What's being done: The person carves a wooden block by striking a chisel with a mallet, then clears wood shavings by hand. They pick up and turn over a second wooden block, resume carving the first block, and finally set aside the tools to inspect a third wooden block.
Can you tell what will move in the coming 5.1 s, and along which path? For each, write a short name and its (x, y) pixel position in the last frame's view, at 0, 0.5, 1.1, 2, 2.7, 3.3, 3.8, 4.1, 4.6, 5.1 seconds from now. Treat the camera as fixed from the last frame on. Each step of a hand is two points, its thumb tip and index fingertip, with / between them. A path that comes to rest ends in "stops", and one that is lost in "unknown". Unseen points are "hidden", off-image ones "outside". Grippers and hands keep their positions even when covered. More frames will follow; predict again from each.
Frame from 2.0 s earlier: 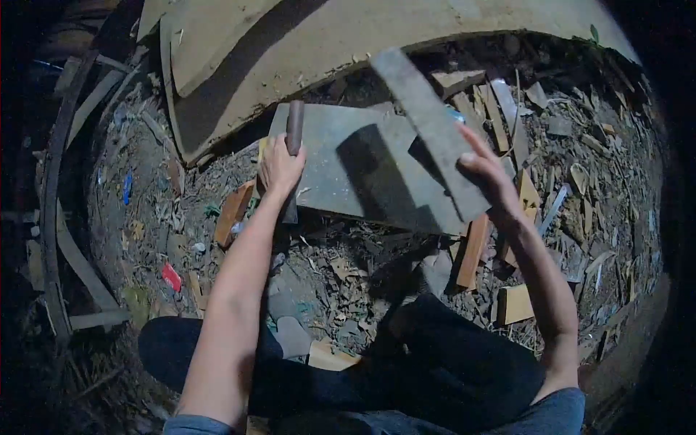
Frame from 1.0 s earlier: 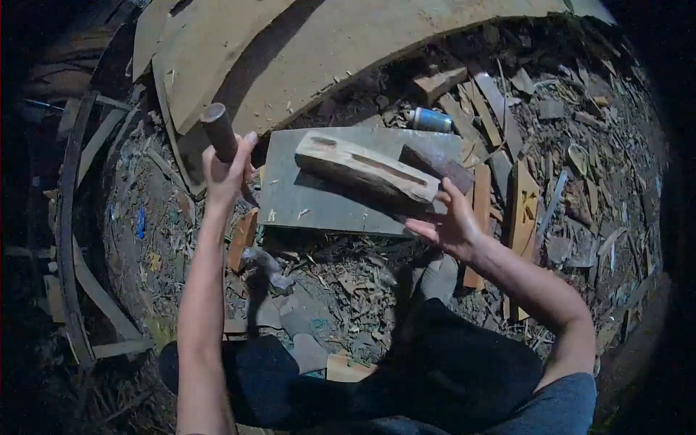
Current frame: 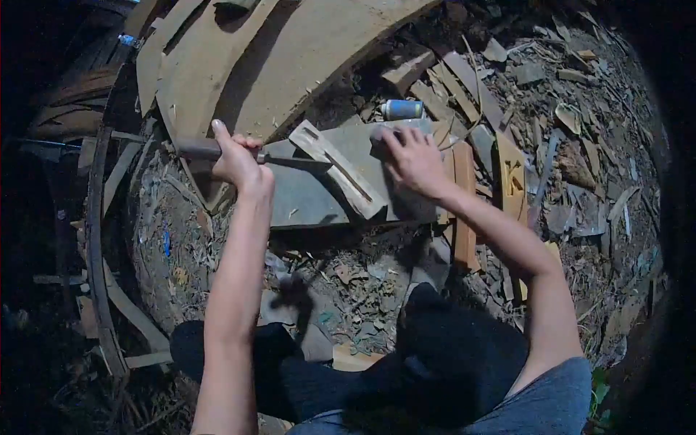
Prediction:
chisel with wooden handle: (252, 156) (279, 164) (292, 148) (285, 137) (262, 158) (220, 172) (219, 173) (220, 164) (221, 160) (224, 153)
dark wooden mallet block: (402, 144) (403, 146) (413, 157) (308, 41) (355, 106) (358, 155) (356, 163) (353, 162) (356, 163) (344, 121)
left hand: (216, 120)/(230, 135) (255, 142)/(235, 151) (305, 133)/(293, 136) (295, 129)/(282, 125) (274, 146)/(272, 147) (205, 149)/(207, 155) (199, 152)/(206, 163) (219, 145)/(226, 151) (221, 143)/(229, 149) (228, 140)/(231, 145)
right hand: (390, 160)/(384, 130) (415, 157)/(399, 128) (411, 168)/(404, 127) (209, 126)/(140, 75) (278, 156)/(304, 102) (336, 180)/(341, 146) (338, 185)/(331, 151) (336, 186)/(330, 151) (338, 186)/(332, 151) (298, 146)/(318, 112)

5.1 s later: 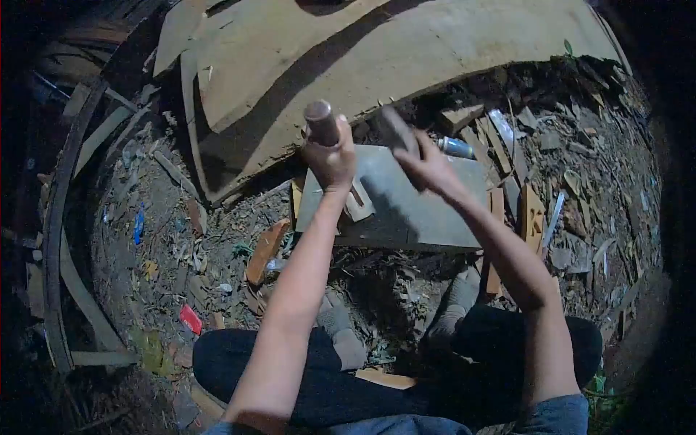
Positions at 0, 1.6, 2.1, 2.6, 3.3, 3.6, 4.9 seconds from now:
chisel with wooden handle: (324, 130) (301, 141) (327, 135) (302, 145) (302, 133) (310, 133) (301, 141)
dark wooden mallet block: (402, 144) (399, 159) (317, 80) (361, 114) (393, 138) (390, 136) (361, 118)
left hand: (340, 118)/(336, 125) (317, 123)/(319, 139) (306, 135)/(315, 127) (321, 132)/(313, 135) (314, 97)/(307, 112) (331, 111)/(326, 129) (320, 128)/(318, 138)
right hand: (396, 153)/(412, 128) (395, 165)/(405, 148) (345, 136)/(346, 75) (364, 131)/(374, 86) (390, 143)/(397, 116) (390, 139)/(393, 120) (364, 133)/(369, 90)

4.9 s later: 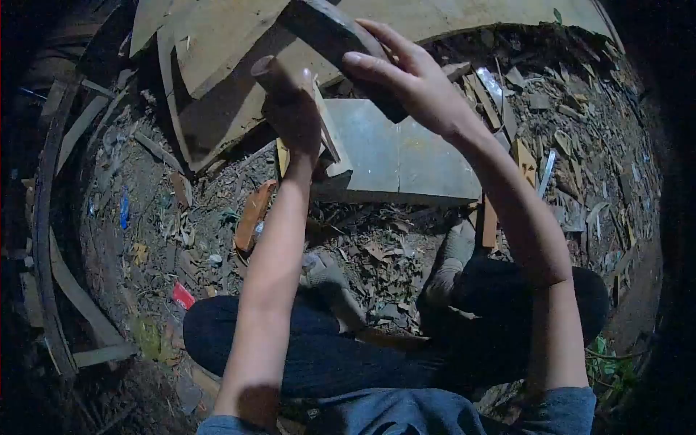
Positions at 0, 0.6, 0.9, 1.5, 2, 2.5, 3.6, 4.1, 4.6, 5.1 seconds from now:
chisel with wooden handle: (285, 90) (312, 89) (291, 90) (286, 101) (278, 117) (291, 98) (293, 94) (270, 132) (281, 97) (330, 95)
dark wooden mallet block: (348, 52) (335, 7) (287, 3) (252, 69) (386, 126) (377, 148) stops
left hand: (304, 75)/(302, 86) (336, 74)/(329, 86) (312, 80)/(312, 91) (298, 95)/(297, 95) (270, 83)/(275, 92) (289, 54)/(288, 76) (302, 59)/(296, 72) (211, 91)/(240, 91) (250, 40)/(273, 50) (350, 55)/(349, 77)
right hand: (353, 62)/(355, 29) (332, 31)/outside (294, 49)/(307, 12) (266, 90)/(266, 34) (380, 131)/(397, 113) (380, 163)/(391, 134) stops

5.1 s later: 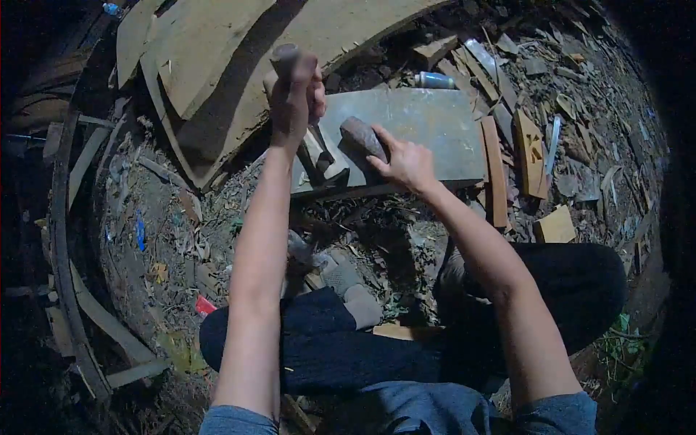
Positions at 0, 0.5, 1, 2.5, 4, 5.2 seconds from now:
chisel with wooden handle: (299, 100) (322, 92) (343, 99) (250, 130) (269, 122) (263, 140)
dark wooden mallet block: (367, 142) (396, 7) outside (365, 142) (366, 141) (273, 75)
left hand: (309, 56)/(317, 77) (346, 66)/(339, 82) (369, 81)/(358, 79) (185, 119)/(197, 121) (262, 82)/(247, 93) (257, 106)/(240, 114)
right hand: (372, 160)/(377, 126) (393, 14)/(394, 10) (346, 37)/(356, 1) (368, 151)/(376, 131) (368, 148)/(373, 132) (279, 113)/(293, 57)

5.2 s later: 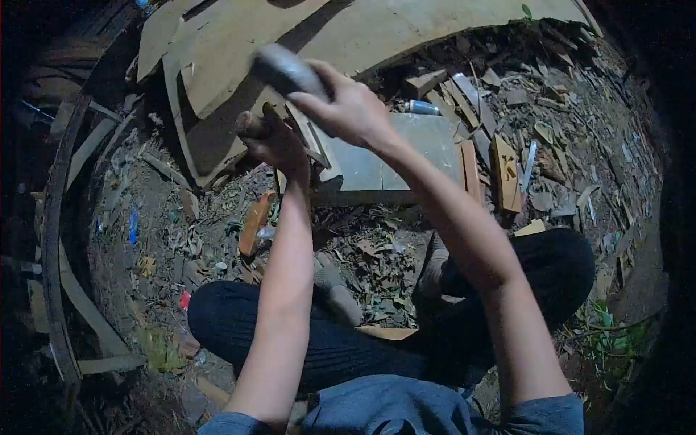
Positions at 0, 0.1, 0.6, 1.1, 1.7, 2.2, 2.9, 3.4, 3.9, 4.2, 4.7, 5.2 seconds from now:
chisel with wooden handle: (274, 137) (273, 136) (281, 123) (280, 124) (301, 106) (294, 104) (304, 105) (281, 147) (283, 134) (270, 111) (278, 130) (278, 117)
dark wooden mallet block: (296, 80) (335, 105) (373, 154) (374, 152) (373, 152) (345, 80) (287, 64) (348, 82) (387, 148) (384, 150) (384, 151) (382, 133)
left hand: (274, 108)/(258, 114) (269, 107)/(252, 117) (261, 86)/(256, 96) (261, 83)/(255, 96) (300, 68)/(280, 78) (302, 75)/(279, 83) (316, 95)/(300, 86) (266, 114)/(255, 119) (267, 94)/(264, 105) (255, 67)/(263, 86) (268, 88)/(260, 103) (280, 88)/(269, 98)
right hand: (297, 107)/(310, 71) (330, 112)/(346, 90) (372, 162)/(385, 148) (371, 160)/(383, 146) (371, 160)/(384, 146) (343, 88)/(358, 69) (294, 81)/(299, 47) (343, 88)/(358, 74) (387, 162)/(396, 141) (387, 165)/(395, 142) (387, 167)/(395, 143) (375, 134)/(386, 120)

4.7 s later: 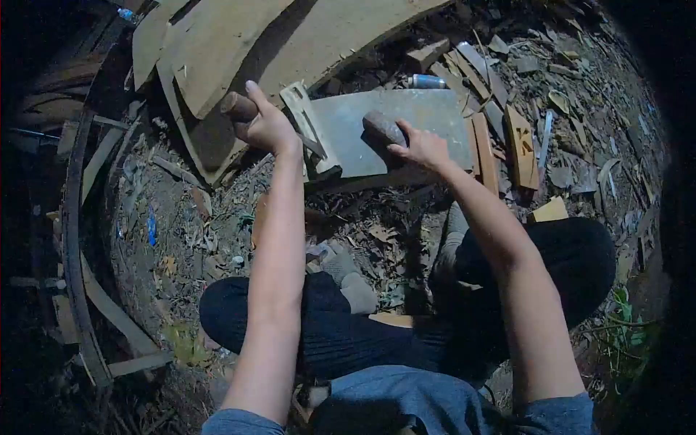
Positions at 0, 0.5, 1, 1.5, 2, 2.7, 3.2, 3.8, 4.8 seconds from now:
chisel with wooden handle: (270, 125) (265, 113) (268, 111) (264, 142) (279, 102) (279, 104) (284, 98) (288, 101) (283, 142)
dark wooden mallet block: (387, 132) (383, 114) (222, 85) (247, 81) (382, 131) (382, 133) (381, 134) (236, 62) (350, 85)
left hand: (251, 85)/(248, 99) (262, 83)/(254, 94) (269, 95)/(260, 95) (239, 112)/(238, 118) (278, 56)/(284, 81) (282, 66)/(283, 86) (293, 64)/(297, 87) (303, 83)/(296, 89) (299, 112)/(299, 122)
right hand: (391, 149)/(399, 122) (373, 116)/(386, 99) (235, 109)/(231, 68) (254, 109)/(268, 62) (380, 142)/(393, 122) (382, 149)/(394, 124) (383, 150)/(394, 124) (257, 88)/(269, 42) (343, 94)/(360, 79)

